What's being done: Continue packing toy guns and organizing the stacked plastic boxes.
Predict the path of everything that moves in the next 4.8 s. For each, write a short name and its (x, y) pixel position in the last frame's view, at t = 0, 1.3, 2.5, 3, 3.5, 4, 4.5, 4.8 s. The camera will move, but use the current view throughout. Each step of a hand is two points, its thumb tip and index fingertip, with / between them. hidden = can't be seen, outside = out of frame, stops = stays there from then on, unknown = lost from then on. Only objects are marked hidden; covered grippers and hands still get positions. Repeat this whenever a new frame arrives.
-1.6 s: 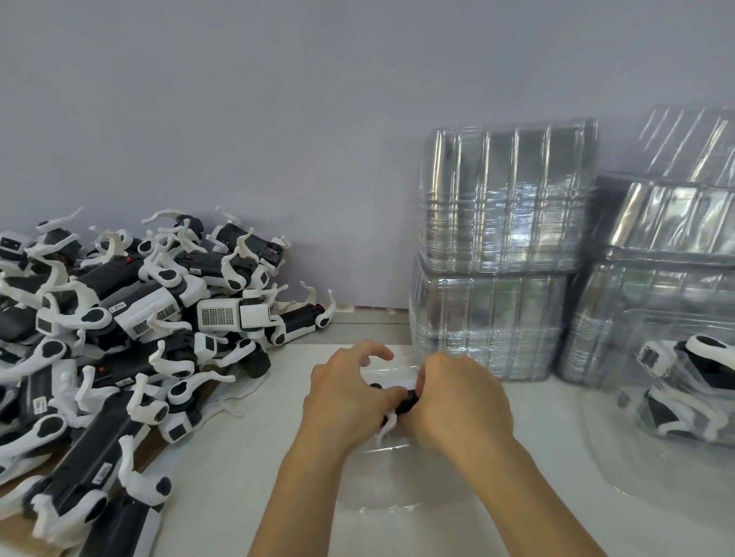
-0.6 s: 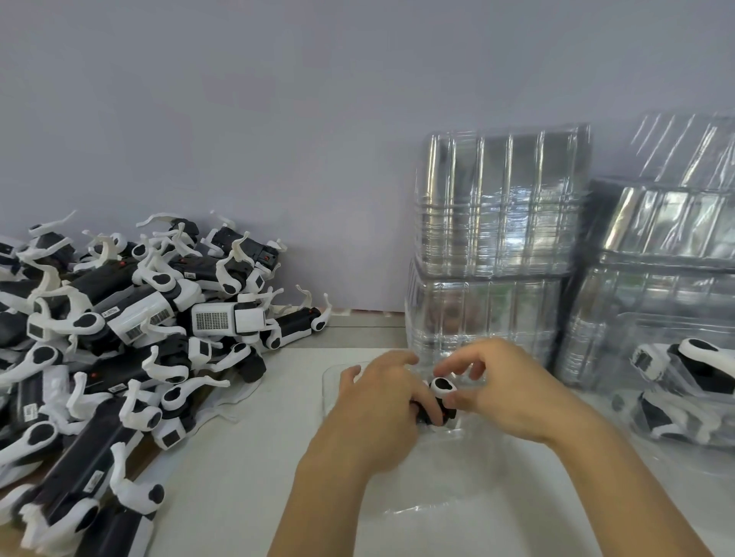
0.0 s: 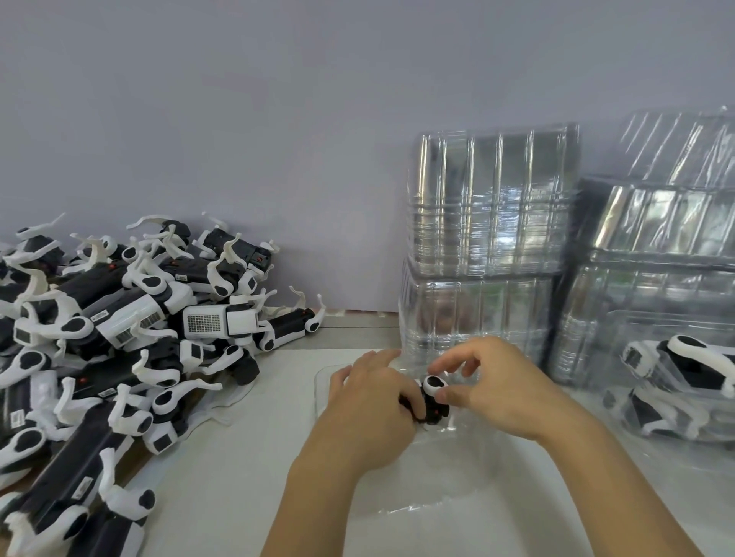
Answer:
black and white toy robot dog: (420, 405) (398, 409) (406, 409) (402, 403) (403, 407) (366, 316) (361, 274) (338, 272)
clear plastic blister tray: (408, 442) (400, 436) (406, 439) (404, 437) (405, 440) (387, 325) (388, 285) (356, 277)
left hand: (405, 401)/(433, 405) (369, 378)/(345, 364) (404, 388)/(392, 374) (437, 404)/(410, 364) (447, 449)/(422, 377) (418, 385)/(393, 292) (416, 345)/(381, 266) (382, 300)/(345, 248)
right hand: (426, 389)/(424, 370) (423, 378)/(422, 371) (416, 369)/(416, 358) (419, 364)/(421, 352) (430, 350)/(423, 346) (468, 291)/(436, 293) (477, 297)/(449, 293) (478, 297)/(448, 290)

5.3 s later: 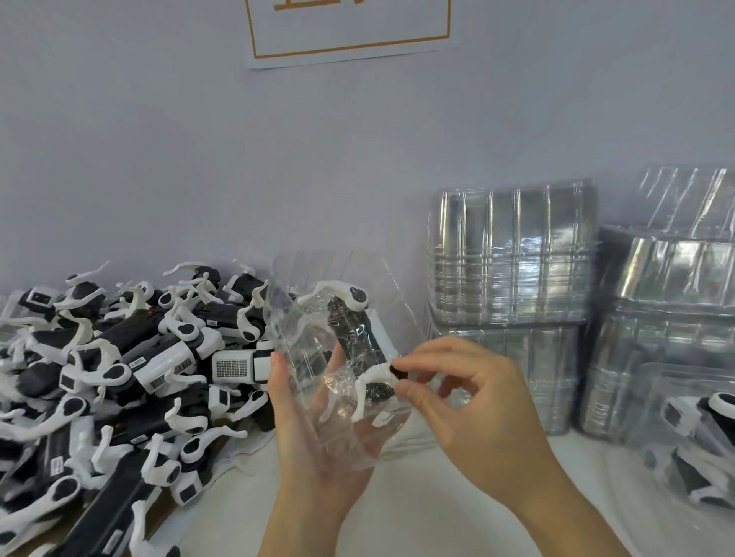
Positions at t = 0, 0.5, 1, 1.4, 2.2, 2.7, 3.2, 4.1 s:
black and white toy robot dog: (358, 342) (367, 344) (391, 355) (422, 383) (420, 384) (400, 367) (471, 419) outside
clear plastic blister tray: (342, 356) (350, 356) (377, 367) (407, 399) (407, 397) (383, 384) (516, 429) outside
left hand: (294, 342)/(364, 339) (302, 345)/(369, 342) (319, 353)/(385, 360) (357, 363)/(414, 369) (357, 369)/(415, 378) (338, 357)/(403, 373) (502, 408)/(479, 379) outside
right hand: (393, 384)/(389, 365) (397, 388)/(394, 368) (425, 364)/(418, 382) (431, 342)/(429, 320) (433, 344)/(432, 325) (433, 401)/(416, 376) (547, 494)/(518, 456) unknown

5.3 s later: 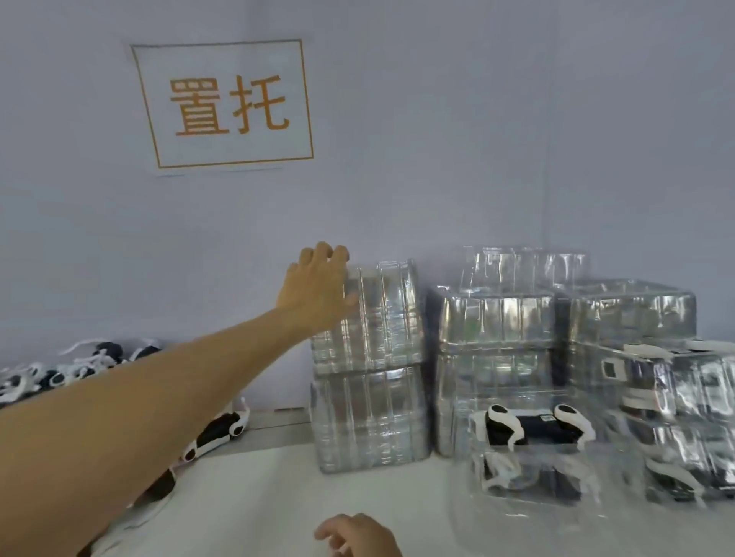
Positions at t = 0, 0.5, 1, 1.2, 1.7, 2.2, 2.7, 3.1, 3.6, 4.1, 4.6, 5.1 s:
clear plastic blister tray: (525, 269) (447, 311) (348, 364) (302, 389) (321, 520) (265, 545) (225, 523) (234, 491) (265, 460) outside (276, 541) outside

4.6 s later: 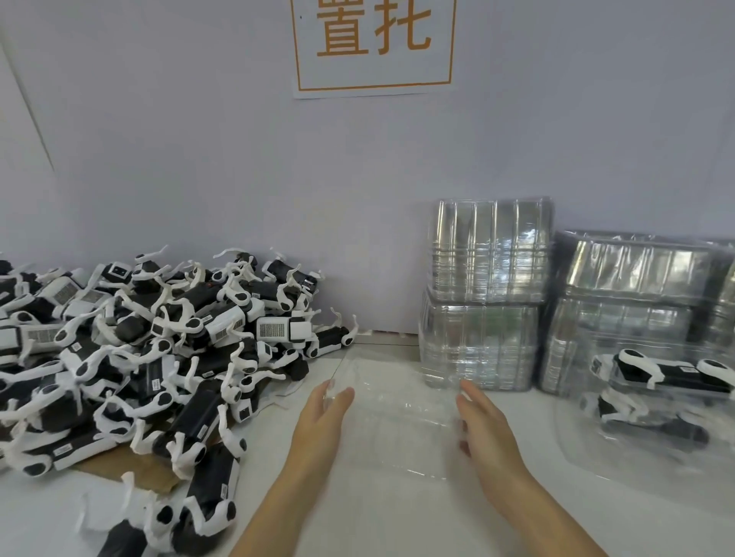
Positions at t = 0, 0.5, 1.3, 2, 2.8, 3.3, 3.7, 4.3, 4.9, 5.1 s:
clear plastic blister tray: (400, 427) (361, 437) (364, 424) (383, 423) (383, 423) (383, 423) (375, 423) (399, 439) stops
black and white toy robot dog: (283, 330) (284, 331) (295, 296) (396, 305) (352, 321) (446, 331) (441, 334) (382, 363) (386, 391) (383, 396)
left hand: (350, 388)/(336, 372) (311, 389)/(297, 381) (310, 390)/(299, 382) (337, 370)/(308, 341) (381, 343)/(353, 342) (342, 354)/(349, 342) (320, 383)/(319, 371) (345, 396)/(356, 379) (342, 385)/(352, 373) (344, 382)/(352, 374)
right hand: (456, 400)/(456, 376) (305, 342)/(302, 316) (324, 298)/(313, 281) (426, 294)/(417, 272) (377, 314)/(366, 332) (417, 327)/(447, 323) (426, 330)/(434, 341) (374, 367)/(377, 353) (383, 402)/(383, 397) (380, 409)/(388, 404)

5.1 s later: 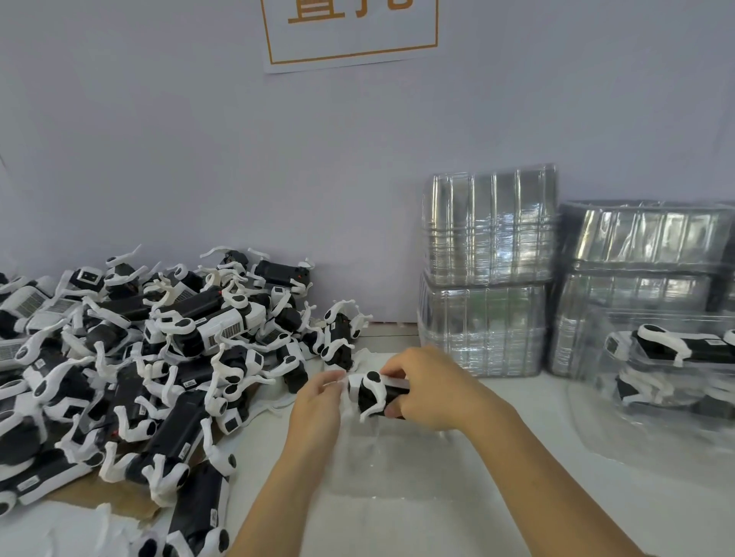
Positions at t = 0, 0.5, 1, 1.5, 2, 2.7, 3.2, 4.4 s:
black and white toy robot dog: (385, 393) (386, 393) (386, 396) (388, 398) (388, 406) (383, 412) (388, 410) (402, 401)
left hand: (342, 381)/(349, 371) (356, 373)/(362, 382) (354, 375)/(360, 383) (351, 377)/(359, 385) (352, 395)/(356, 380) (353, 403)/(353, 384) (356, 404)/(354, 383) (350, 395)/(352, 374)
right hand: (383, 408)/(391, 402) (386, 400)/(386, 395) (386, 400)/(384, 394) (389, 400)/(375, 390) (383, 405)/(372, 380) (367, 394)/(357, 387) (372, 393)/(361, 388) (427, 373)/(427, 368)

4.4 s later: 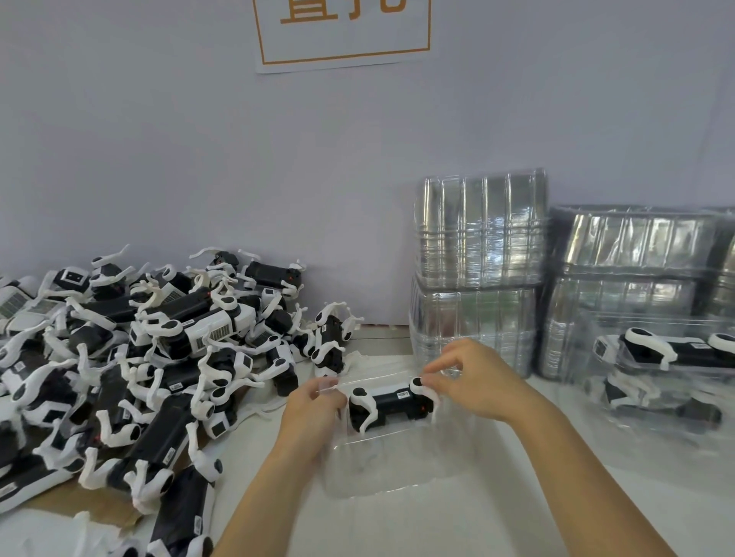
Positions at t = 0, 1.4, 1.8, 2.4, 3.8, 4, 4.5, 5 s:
clear plastic blister tray: (396, 436) (395, 435) (398, 430) (396, 429) (390, 425) (391, 426) (394, 422) (371, 368)
black and white toy robot dog: (392, 404) (374, 408) (388, 401) (404, 398) (386, 394) (389, 394) (392, 399) (371, 369)
left hand: (340, 398)/(342, 377) (335, 396)/(337, 378) (347, 367)/(347, 349) (405, 387)/(405, 388) (373, 388)/(354, 377) (387, 385)/(366, 373) (411, 446)/(393, 375) (397, 396)/(380, 354)
right hand: (417, 376)/(418, 370) (369, 393)/(351, 395) (420, 376)/(410, 368) (419, 377)/(408, 370) (420, 382)/(401, 371) (416, 381)/(400, 371) (417, 367)/(402, 362) (469, 322)/(451, 306)

